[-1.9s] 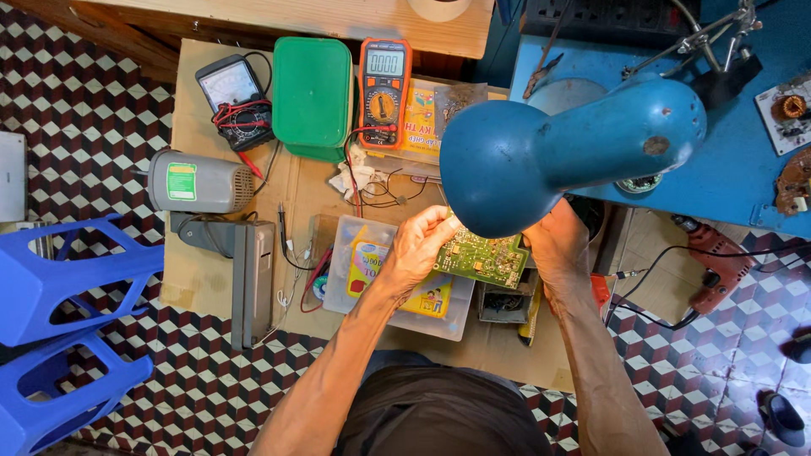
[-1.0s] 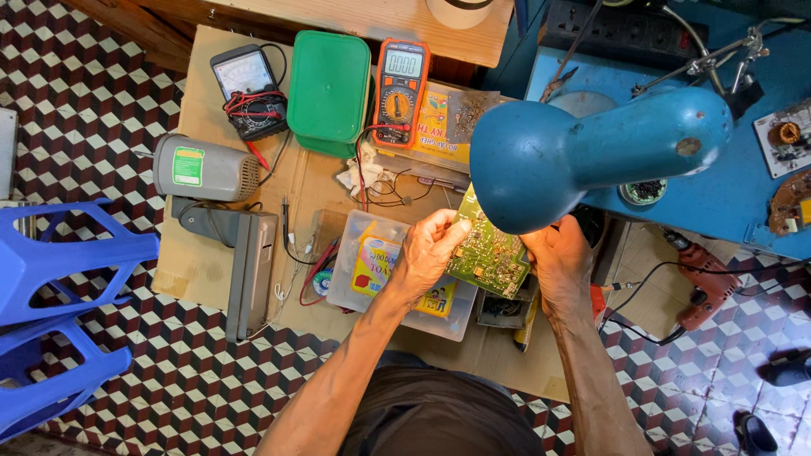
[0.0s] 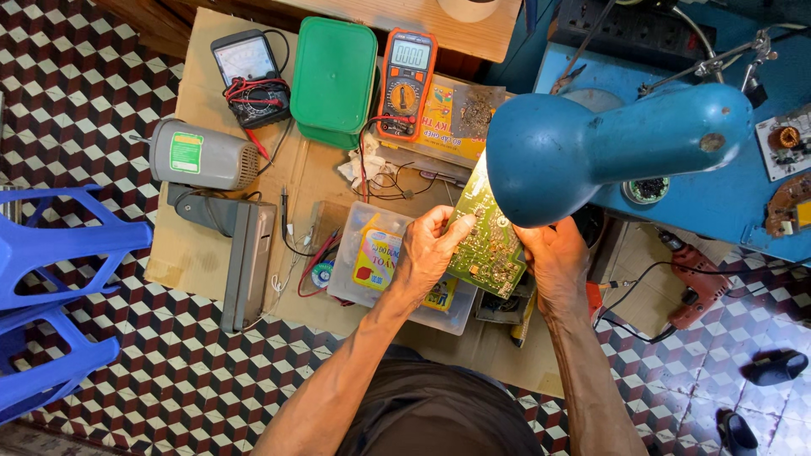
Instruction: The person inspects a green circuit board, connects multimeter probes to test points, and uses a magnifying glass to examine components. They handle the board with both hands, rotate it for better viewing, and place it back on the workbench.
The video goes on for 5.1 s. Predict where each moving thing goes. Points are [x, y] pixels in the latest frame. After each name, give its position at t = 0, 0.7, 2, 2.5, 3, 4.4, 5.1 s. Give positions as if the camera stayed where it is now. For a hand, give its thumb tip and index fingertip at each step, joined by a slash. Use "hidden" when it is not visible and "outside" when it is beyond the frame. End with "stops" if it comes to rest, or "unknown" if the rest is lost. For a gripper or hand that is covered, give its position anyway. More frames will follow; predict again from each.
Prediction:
green circuit board: [489, 234] [487, 233] [487, 234] [484, 236] [463, 254] [422, 254] [445, 255]
magnifying glass on a metal clip stand with black base: [738, 66] [738, 66] [738, 66] [738, 66] [738, 66] [748, 42] outside
left hand: [469, 219]/[472, 225] [457, 227]/[468, 226] [462, 242]/[465, 229] [464, 241]/[464, 231] [440, 264]/[448, 249] [400, 245]/[395, 229] [417, 264]/[423, 249]
right hand: [520, 220]/[527, 206] [517, 220]/[523, 219] [511, 226]/[515, 226] [508, 230]/[510, 225] [542, 250]/[533, 246] [735, 46]/[740, 24] outside

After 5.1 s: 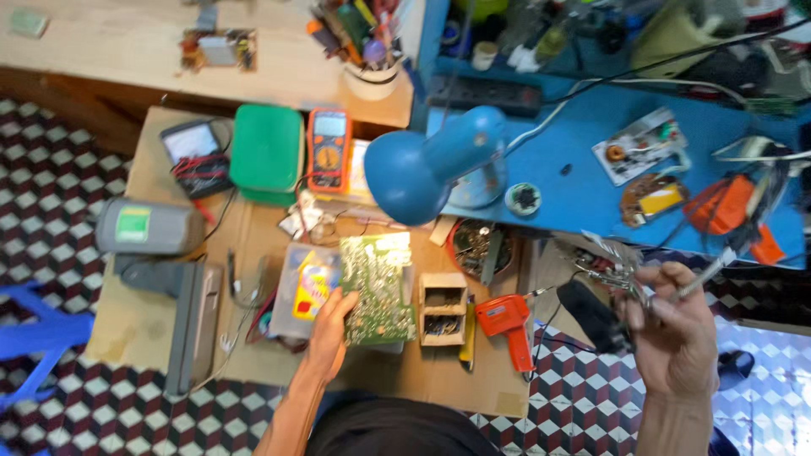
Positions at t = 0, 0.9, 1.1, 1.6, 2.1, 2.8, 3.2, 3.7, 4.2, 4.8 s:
green circuit board: [376, 288] [394, 245] [394, 234] [390, 232] [397, 237] [393, 238] [389, 238] [382, 238] stops
magnifying glass on a metal clip stand with black base: [627, 291] [409, 339] [397, 330] [415, 305] [402, 288] [399, 288] [394, 289] stops
left hand: [351, 297]/[357, 286] [381, 272]/[388, 256] [377, 264]/[382, 242] [382, 262]/[383, 243] [393, 270]/[393, 252] [390, 274]/[386, 253] [386, 276]/[386, 256] stops
right hand: [659, 301]/[665, 272] [429, 385]/[421, 390] [410, 367]/[409, 371] [437, 346]/[437, 324] [419, 327]/[419, 312] [418, 325]/[420, 312] [413, 323]/[414, 308] [408, 323]/[408, 308] stops

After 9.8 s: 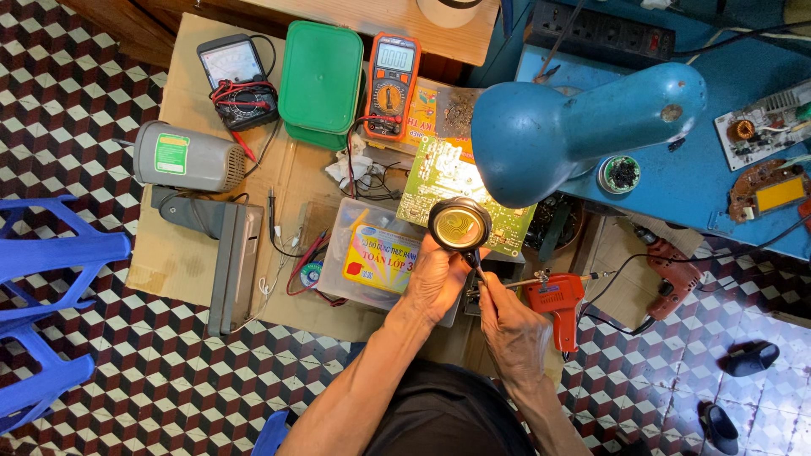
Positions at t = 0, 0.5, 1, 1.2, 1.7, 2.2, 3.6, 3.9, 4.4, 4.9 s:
green circuit board: [465, 195] [467, 195] [466, 195] [467, 195] [468, 195] [466, 195] [446, 226] [438, 239] [426, 247] [432, 250]
magnifying glass on a metal clip stand with black base: [474, 261] [476, 261] [475, 261] [476, 261] [477, 261] [475, 261] [798, 212] [798, 177] [738, 150] [716, 144]
left hand: [467, 233]/[464, 214] [468, 233]/[466, 216] [467, 232]/[467, 216] [468, 233]/[466, 215] [468, 234]/[465, 214] [467, 236]/[466, 219] [439, 258]/[436, 234] [431, 274]/[425, 246] [417, 281]/[412, 253] [419, 280]/[417, 259]
right hand: [483, 292]/[485, 274] [484, 291]/[487, 273] [484, 291]/[486, 274] [483, 291]/[485, 274] [484, 292]/[486, 275] [483, 291]/[485, 274] [757, 214]/[741, 219] [781, 169]/[765, 170] [741, 146]/[733, 144] [506, 265]/[504, 251]

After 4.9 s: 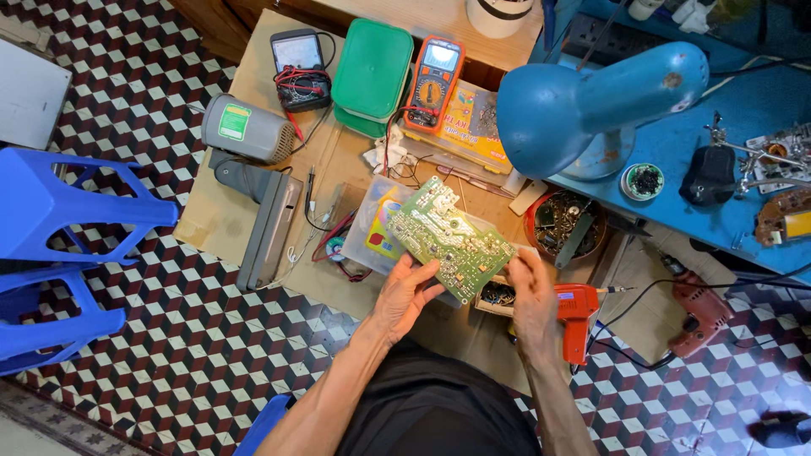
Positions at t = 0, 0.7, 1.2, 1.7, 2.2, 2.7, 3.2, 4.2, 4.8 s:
green circuit board: [450, 241] [439, 246] [442, 248] [486, 223] [518, 217] [511, 215] [489, 206] [469, 206] [472, 209]
left hand: [433, 265]/[434, 247] [397, 259]/[409, 254] [387, 234]/[400, 225] [440, 194]/[447, 186] [466, 179]/[479, 168] [463, 177]/[471, 167] [440, 177]/[449, 169] [422, 183]/[425, 176] [422, 189]/[429, 182]
right hand: [518, 263]/[518, 253] [483, 262]/[490, 250] [485, 265]/[494, 259] [531, 246]/[541, 236] [564, 233]/[574, 225] [556, 230]/[565, 225] [532, 229]/[540, 221] [522, 233]/[516, 221] [526, 236]/[520, 226]

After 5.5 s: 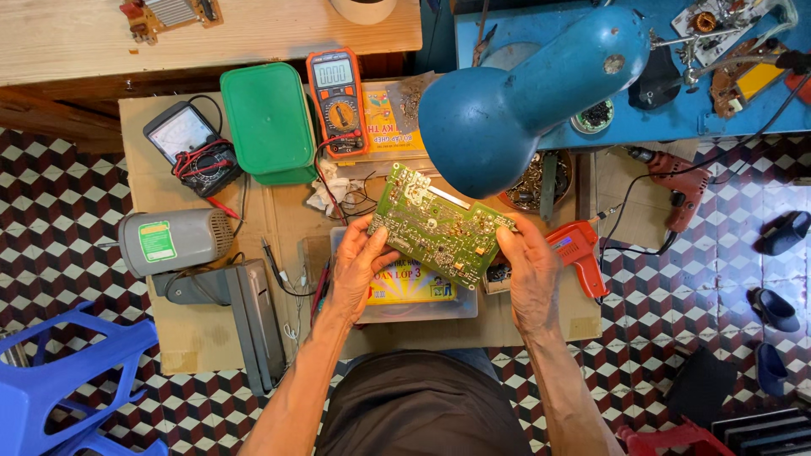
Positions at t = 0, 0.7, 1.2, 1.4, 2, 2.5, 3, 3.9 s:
left hand: [381, 232]/[383, 216] [385, 231]/[386, 214] [395, 220]/[399, 209] [395, 217]/[400, 208] [398, 220]/[402, 211] [397, 222]/[401, 212] [373, 220]/[380, 201] [372, 219]/[378, 200]
right hand: [504, 232]/[494, 212] [513, 226]/[503, 209] [515, 224]/[501, 210] [517, 221]/[501, 210] [517, 222]/[501, 210] [517, 223]/[501, 213] [499, 247]/[502, 227] [491, 258]/[494, 244]

